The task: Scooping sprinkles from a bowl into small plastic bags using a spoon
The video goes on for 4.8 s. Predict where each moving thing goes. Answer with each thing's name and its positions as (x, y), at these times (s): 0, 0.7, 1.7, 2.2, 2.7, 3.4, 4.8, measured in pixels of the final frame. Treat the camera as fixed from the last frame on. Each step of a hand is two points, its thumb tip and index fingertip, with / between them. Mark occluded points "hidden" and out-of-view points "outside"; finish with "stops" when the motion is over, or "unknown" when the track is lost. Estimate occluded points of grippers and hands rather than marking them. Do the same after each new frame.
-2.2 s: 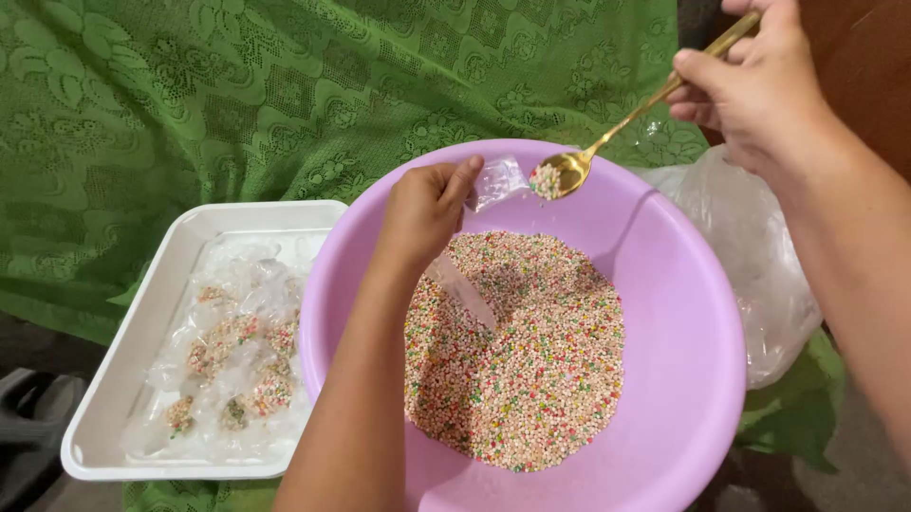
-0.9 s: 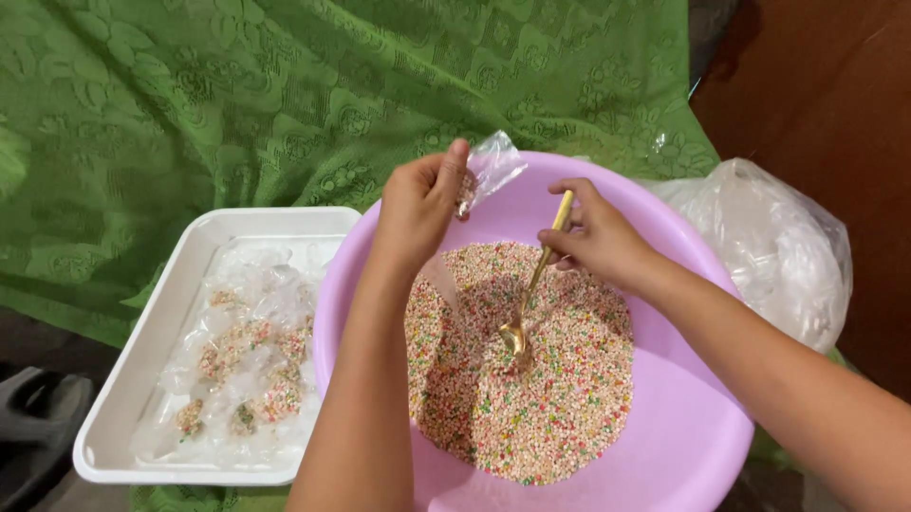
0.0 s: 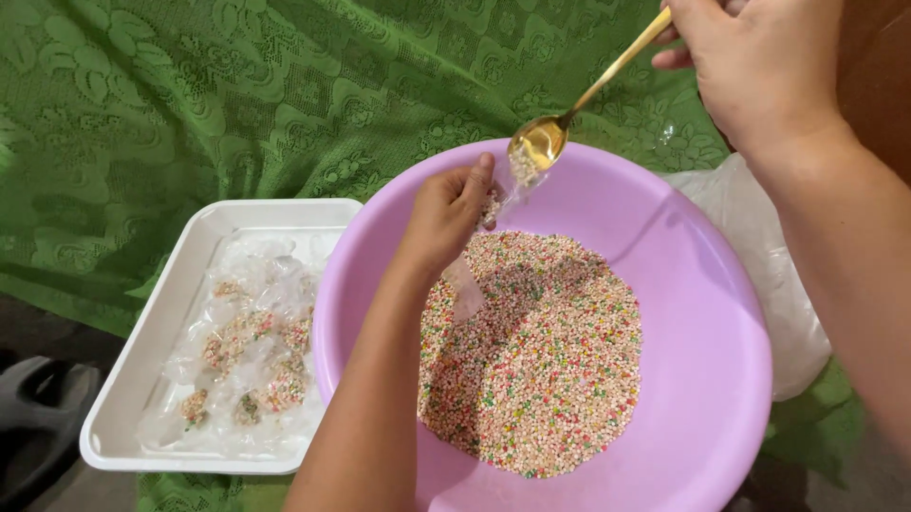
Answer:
gold long-handled spoon: (595, 88) (550, 232) (646, 92) (631, 87) (613, 80) (581, 203) (610, 32)
small clear plastic bag: (484, 228) (455, 194) (492, 215) (483, 209) (468, 200) (464, 197) (473, 205)
left hand: (491, 160)/(500, 207) (430, 113)/(482, 154) (496, 154)/(507, 204) (477, 141)/(501, 188) (441, 125)/(494, 163) (455, 126)/(494, 172) (457, 133)/(502, 171)
right hand: outside/(684, 6) (560, 196)/(575, 139) (717, 13)/(729, 20) unknown

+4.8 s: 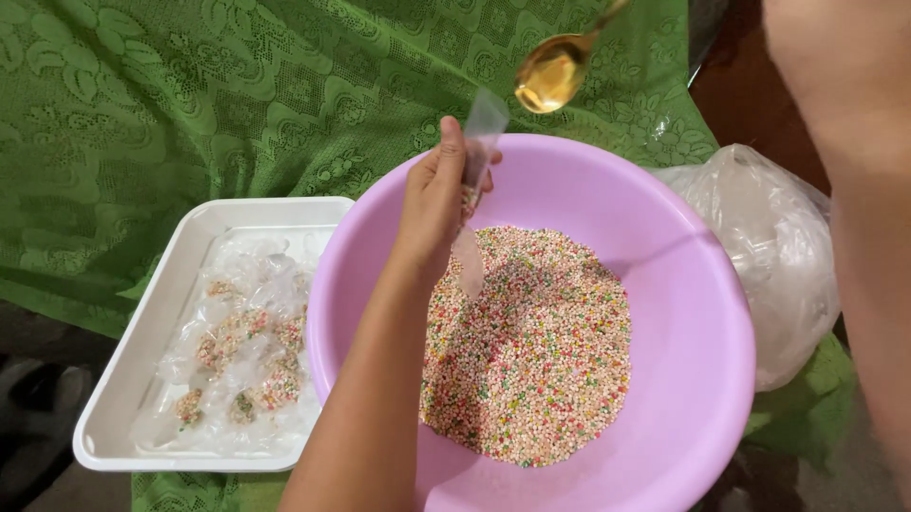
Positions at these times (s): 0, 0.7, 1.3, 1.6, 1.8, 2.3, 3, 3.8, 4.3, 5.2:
gold long-handled spoon: (605, 20) (526, 343) stops
small clear plastic bag: (470, 196) (486, 160) (528, 168) (504, 159) (469, 172) (488, 168) (485, 180) hidden hidden hidden
small clear plastic bag: hidden hidden hidden hidden hidden hidden hidden (775, 185) (490, 166) (497, 170)
left hand: (453, 124)/(498, 162) (478, 109)/(498, 107) (528, 214)/(519, 224) (476, 195)/(464, 198) (433, 148)/(433, 157) (478, 169)/(470, 158) (484, 158)/(485, 169) (350, 235)/(326, 209) (487, 150)/(492, 149) (404, 187)/(396, 172)
right hand: outside/(678, 28) (500, 217)/(491, 173) (555, 104)/(550, 116) (574, 104)/(579, 76) (526, 192)/(513, 190) (501, 170)/(510, 126) (519, 163)/(519, 140) (783, 179)/(770, 166) (540, 117)/(537, 108) (596, 123)/(600, 103)

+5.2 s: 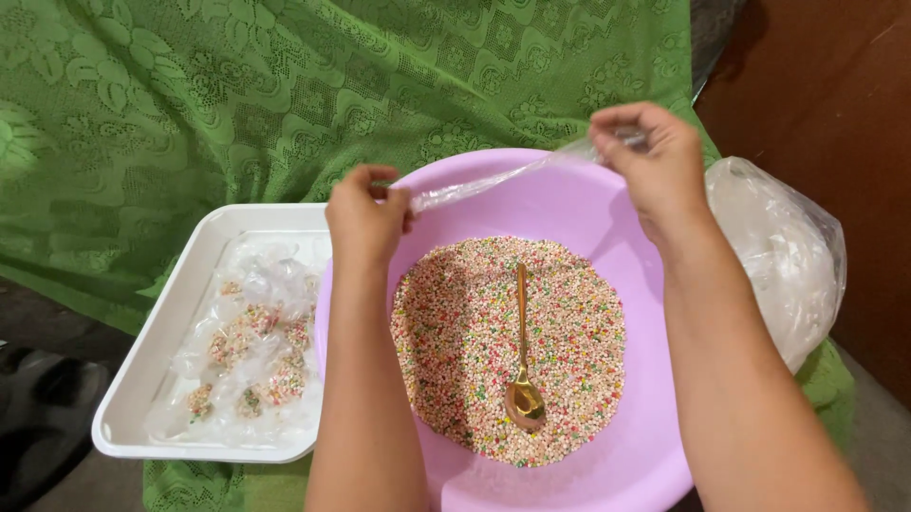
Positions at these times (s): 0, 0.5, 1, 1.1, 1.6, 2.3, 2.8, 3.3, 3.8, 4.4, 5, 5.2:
gold long-handled spoon: (522, 347) (522, 347) (522, 347) (522, 347) (524, 344) (548, 286) (524, 237) (593, 164) (577, 152) (541, 197) (570, 166) (591, 138)
small clear plastic bag: (498, 178) (519, 183) (514, 189) (503, 197) (448, 260) (433, 252) (433, 262) (430, 273) (431, 284) (434, 260) (430, 276) (428, 277)
left hand: (408, 193)/(401, 179) (544, 193)/(522, 189) (511, 183)/(507, 184) (511, 185)/(505, 178) (465, 161)/(465, 164) (442, 150)/(444, 163) (448, 155)/(454, 191) (453, 177)/(449, 221) (455, 176)/(456, 230) (414, 140)/(462, 193) (425, 159)/(450, 210) (428, 159)/(455, 226)
right hand: (593, 133)/(597, 114) (521, 150)/(522, 147) (522, 159)/(523, 158) (506, 169)/(513, 166) (508, 290)/(524, 258) (526, 221)/(530, 237) (550, 186)/(540, 209) (659, 109)/(636, 131) (653, 91)/(625, 118) (585, 138)/(566, 159) (628, 122)/(608, 137) (668, 95)/(649, 112)

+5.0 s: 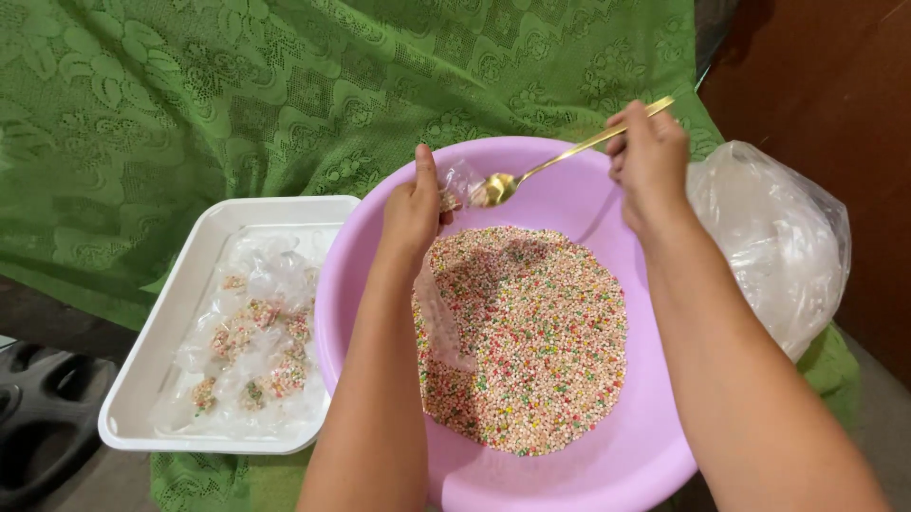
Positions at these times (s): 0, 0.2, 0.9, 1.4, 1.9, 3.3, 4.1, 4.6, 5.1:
gold long-handled spoon: (569, 154) (591, 124) (553, 238) (533, 307) stops
small clear plastic bag: (430, 267) (428, 268) (451, 233) (475, 177) (476, 193) (490, 190) (496, 198) (380, 160) hidden
left hand: (423, 149)/(450, 201) (426, 149)/(455, 217) (447, 125)/(458, 145) (443, 108)/(475, 92) (464, 117)/(490, 97) (492, 186)/(488, 172) (502, 187)/(499, 196) (335, 123)/(348, 151) (262, 273)/(232, 266)
right hand: (630, 108)/(609, 123) (670, 79)/(651, 97) (566, 158)/(556, 182) (467, 176)/(467, 163) (475, 202)/(469, 188) (501, 168)/(502, 153) (513, 176)/(521, 177) (586, 139)/(586, 125) (727, 255)/(736, 259)

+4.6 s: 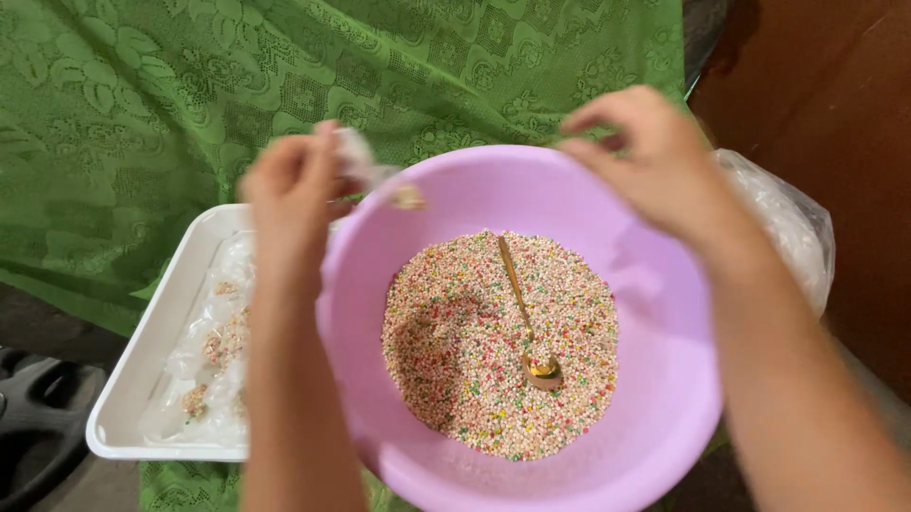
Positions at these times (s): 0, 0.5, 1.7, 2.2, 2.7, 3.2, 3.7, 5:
gold long-handled spoon: (524, 313) (524, 313) (524, 313) (524, 313) (524, 313) (524, 313) (524, 313) (526, 212)
small clear plastic bag: hidden hidden (496, 240) (461, 178) (442, 162) (494, 189) (449, 231) (432, 232)
small clear plastic bag: hidden hidden (509, 267) (530, 289) (530, 289) (530, 289) (535, 292) (555, 269)
left hand: (329, 134)/(341, 162) (254, 282)/(224, 275) (503, 169)/(488, 165) (458, 153)/(442, 136) (372, 147)/(348, 121) (490, 177)/(465, 122) (458, 139)/(471, 169) (438, 135)/(448, 167)
right hand: (575, 151)/(576, 137) (716, 264)/(724, 268) (520, 165)/(521, 156) (537, 224)/(541, 176) (537, 185)/(520, 179) (552, 150)/(557, 166) (520, 267)/(528, 270) (549, 167)/(535, 191)

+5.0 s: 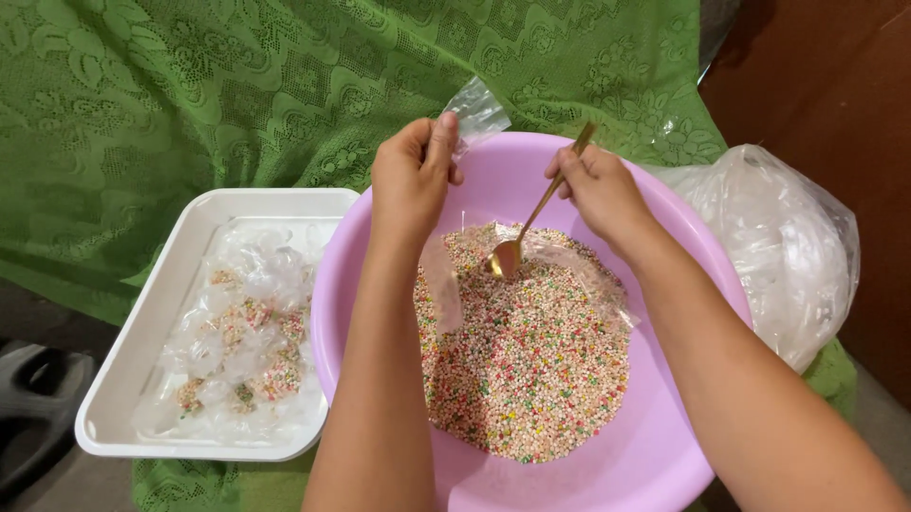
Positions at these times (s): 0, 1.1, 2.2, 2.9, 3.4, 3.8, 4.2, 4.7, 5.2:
gold long-handled spoon: (542, 202) (609, 125) (578, 178) (617, 124) (548, 303) (543, 311) stops
small clear plastic bag: (441, 220) (442, 258) (444, 255) (458, 261) (474, 237) (476, 252) (528, 209) (534, 182) (532, 167)
left hand: (452, 117)/(460, 152) (477, 165)/(482, 215) (458, 146)/(474, 180) (464, 150)/(484, 192) (457, 119)/(490, 155) (487, 133)/(511, 158) (543, 216)/(561, 190) (541, 211)/(540, 215) (542, 197)/(545, 202)
right hand: (562, 155)/(546, 179) (678, 73)/(640, 101) (629, 113)/(601, 142) (685, 81)/(648, 103) (531, 219)/(539, 240) (510, 148)/(509, 148) (525, 127)/(550, 105) (590, 76)/(606, 69) (559, 111)/(594, 55)

